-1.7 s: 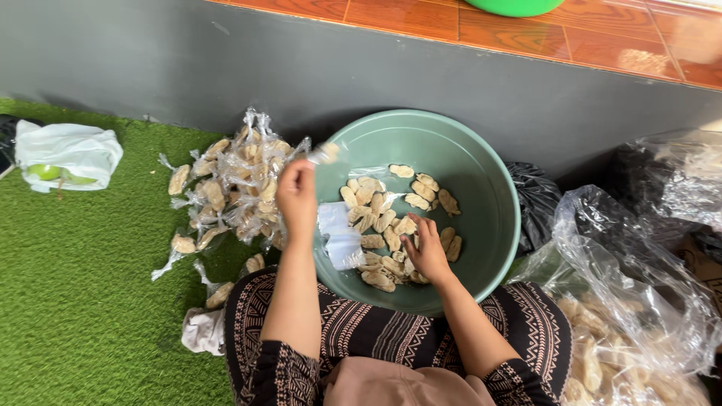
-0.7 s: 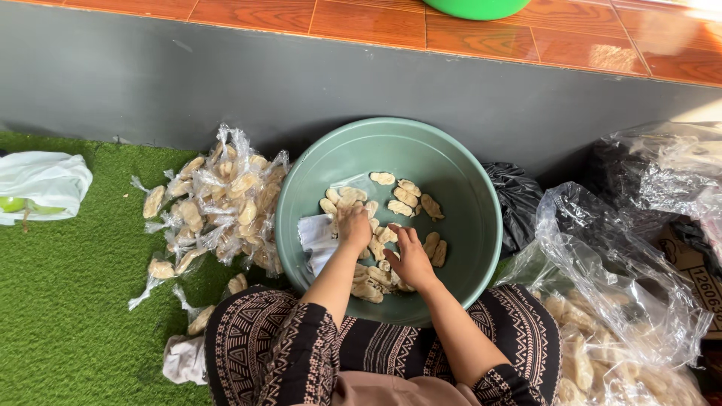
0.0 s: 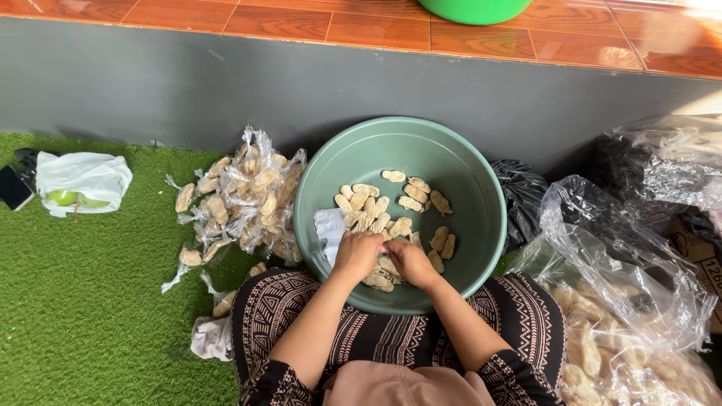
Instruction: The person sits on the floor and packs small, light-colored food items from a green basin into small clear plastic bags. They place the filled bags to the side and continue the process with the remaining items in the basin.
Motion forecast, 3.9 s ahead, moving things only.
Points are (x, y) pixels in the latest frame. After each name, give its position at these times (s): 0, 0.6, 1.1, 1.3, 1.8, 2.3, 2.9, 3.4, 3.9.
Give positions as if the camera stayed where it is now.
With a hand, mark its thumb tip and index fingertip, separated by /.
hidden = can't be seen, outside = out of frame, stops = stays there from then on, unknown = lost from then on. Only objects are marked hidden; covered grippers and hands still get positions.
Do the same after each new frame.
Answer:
small clear plastic bag: (382, 240) (394, 237) (385, 229) (366, 227) (368, 227) (370, 227) (373, 227) (388, 236) (388, 245)
pale oval cracker: hidden hidden hidden hidden hidden (394, 280) (397, 225) (395, 229) hidden
left hand: (381, 245)/(378, 247) (395, 238)/(388, 235) (383, 237)/(379, 223) (361, 227)/(360, 218) (363, 226)/(361, 216) (363, 226)/(363, 217) (363, 224)/(370, 218) (384, 231)/(391, 224) (390, 261)/(385, 228)
right hand: (386, 253)/(384, 250) (391, 242)/(397, 242) (399, 235)/(402, 228) (387, 258)/(389, 246) (392, 253)/(397, 248) (393, 279)/(389, 269) (395, 234)/(397, 221) (386, 246)/(387, 233) (394, 248)/(390, 240)

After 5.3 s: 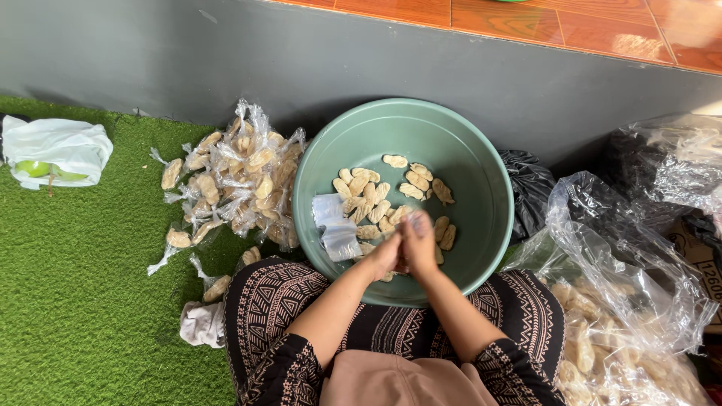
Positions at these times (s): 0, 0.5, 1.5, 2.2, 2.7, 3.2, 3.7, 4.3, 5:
small clear plastic bag: (406, 231) (377, 221) (395, 223) (389, 226) (398, 224) (395, 228) (394, 223) (368, 212) (264, 155)
pale oval cracker: hidden (373, 200) hidden (391, 238) (393, 237) (394, 237) (385, 232) (372, 226) (264, 155)
left hand: (401, 230)/(418, 245) (373, 207)/(383, 212) (391, 224)/(392, 213) (390, 220)/(386, 202) (393, 229)/(391, 210) (386, 221)/(385, 208) (391, 221)/(386, 221) (355, 193)/(353, 195) (259, 182)/(237, 171)
right hand: (403, 217)/(404, 219) (377, 240)/(376, 229) (395, 220)/(396, 221) (392, 223)/(385, 219) (399, 224)/(398, 221) (405, 222)/(406, 206) (393, 226)/(392, 207) (401, 232)/(410, 205) (613, 293)/(621, 273)

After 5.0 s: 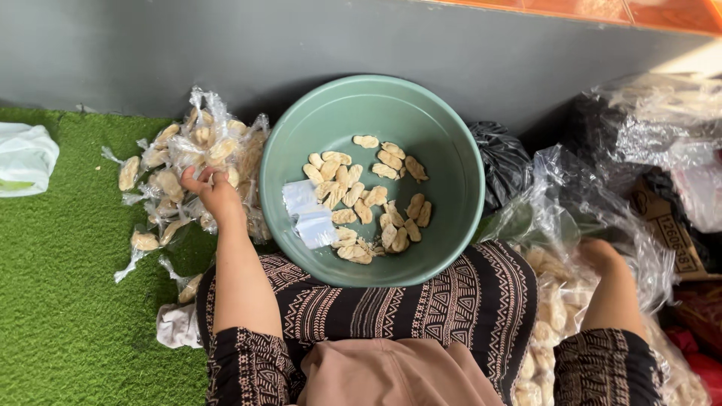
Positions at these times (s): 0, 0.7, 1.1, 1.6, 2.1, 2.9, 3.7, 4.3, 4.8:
clear plastic pack of crackers: hidden (573, 239) (575, 237) (552, 203) (381, 212) (375, 228) (376, 219) (379, 231) (373, 238)
left hand: (220, 176)/(195, 167) (222, 176)/(206, 172) (227, 178)/(215, 169) (287, 177)/(286, 169) (370, 210)/(364, 186) (366, 213)/(364, 211) (375, 220)/(366, 197) (376, 244)/(377, 220) (374, 208)/(369, 209)
right hand: (576, 253)/(582, 234) (558, 245)/(567, 229) (554, 243)/(557, 228) (543, 217)/(571, 207) (397, 243)/(399, 188) (391, 229)/(389, 228) (394, 215)/(397, 215) (383, 227)/(385, 222) (375, 221)/(372, 224)

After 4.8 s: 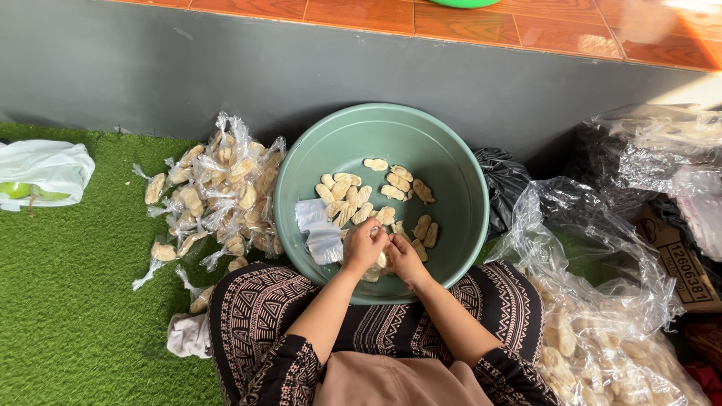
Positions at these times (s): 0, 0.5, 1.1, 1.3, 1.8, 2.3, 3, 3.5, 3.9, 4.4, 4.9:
clear plastic pack of crackers: (382, 257) (385, 265) (381, 261) (383, 262) (391, 255) (404, 280) (405, 363) (400, 268) (374, 252) (384, 252) (385, 258)
left hand: (384, 228)/(379, 229) (385, 237)/(382, 238) (378, 235)/(378, 237) (378, 235)/(377, 237) (387, 238)/(391, 238) (396, 282)/(394, 279) (385, 386)/(376, 380) (382, 264)/(380, 254) (362, 232)/(369, 232) (358, 234)/(364, 237) (379, 242)/(381, 239)
right hand: (385, 241)/(382, 244) (378, 254)/(382, 257) (393, 256)/(386, 246) (388, 264)/(382, 246) (389, 264)/(392, 252) (401, 290)/(401, 280) (426, 381)/(430, 380) (405, 278)/(408, 276) (370, 246)/(378, 247) (398, 248)/(401, 257) (392, 245)/(395, 249)

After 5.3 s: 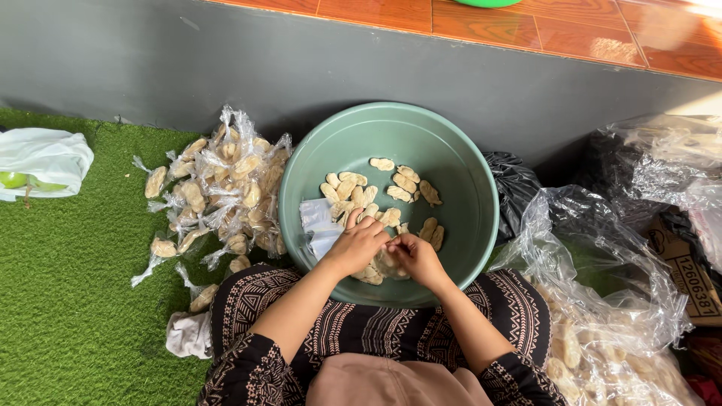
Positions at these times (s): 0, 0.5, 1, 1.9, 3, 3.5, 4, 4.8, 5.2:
clear plastic pack of crackers: (390, 261) (394, 258) (411, 245) (390, 255) (396, 236) (399, 235) (399, 235) (434, 221) hidden
left hand: (381, 246)/(384, 244) (390, 245)/(391, 245) (397, 253)/(395, 252) (382, 244)/(388, 241) (356, 213)/(360, 210) (383, 228)/(377, 208) (374, 229)/(370, 227) (389, 227)/(398, 222) (358, 212)/(361, 211)
right hand: (391, 249)/(390, 248) (399, 237)/(404, 238) (429, 214)/(428, 219) (397, 253)/(402, 244) (451, 236)/(439, 240) (425, 243)/(425, 231) (423, 240)/(428, 239) (434, 251)/(441, 238) (650, 385)/(650, 383)

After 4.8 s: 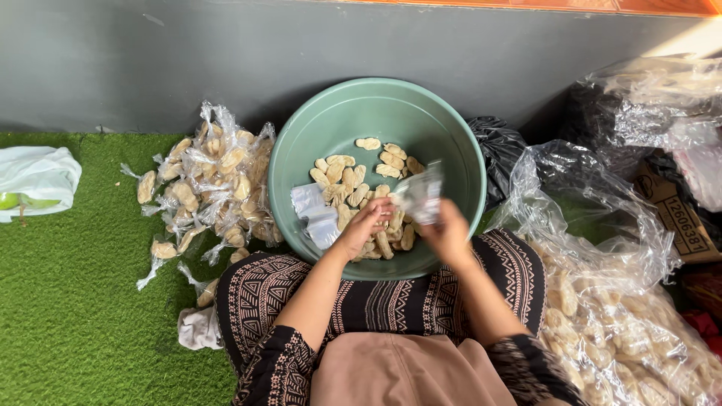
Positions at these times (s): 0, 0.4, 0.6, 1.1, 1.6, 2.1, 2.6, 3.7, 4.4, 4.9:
clear plastic pack of crackers: hidden hidden hidden hidden hidden hidden hidden (584, 210) (389, 232) (389, 237)
left hand: (376, 206)/(385, 200) (344, 195)/(348, 194) (345, 196)/(348, 194) (340, 197)/(343, 194) (337, 201)/(339, 198) (341, 203)/(343, 201) (341, 204)/(343, 201) (347, 207)/(347, 203) (386, 224)/(384, 208) (385, 224)/(385, 223)
right hand: (423, 224)/(429, 210) (648, 326)/(648, 324) (645, 341)/(648, 336) (646, 338)/(659, 324) (575, 214)/(567, 204) (573, 256)/(570, 249) (553, 248)/(562, 245) (613, 218)/(610, 222) (408, 223)/(404, 213) (394, 229)/(395, 228)

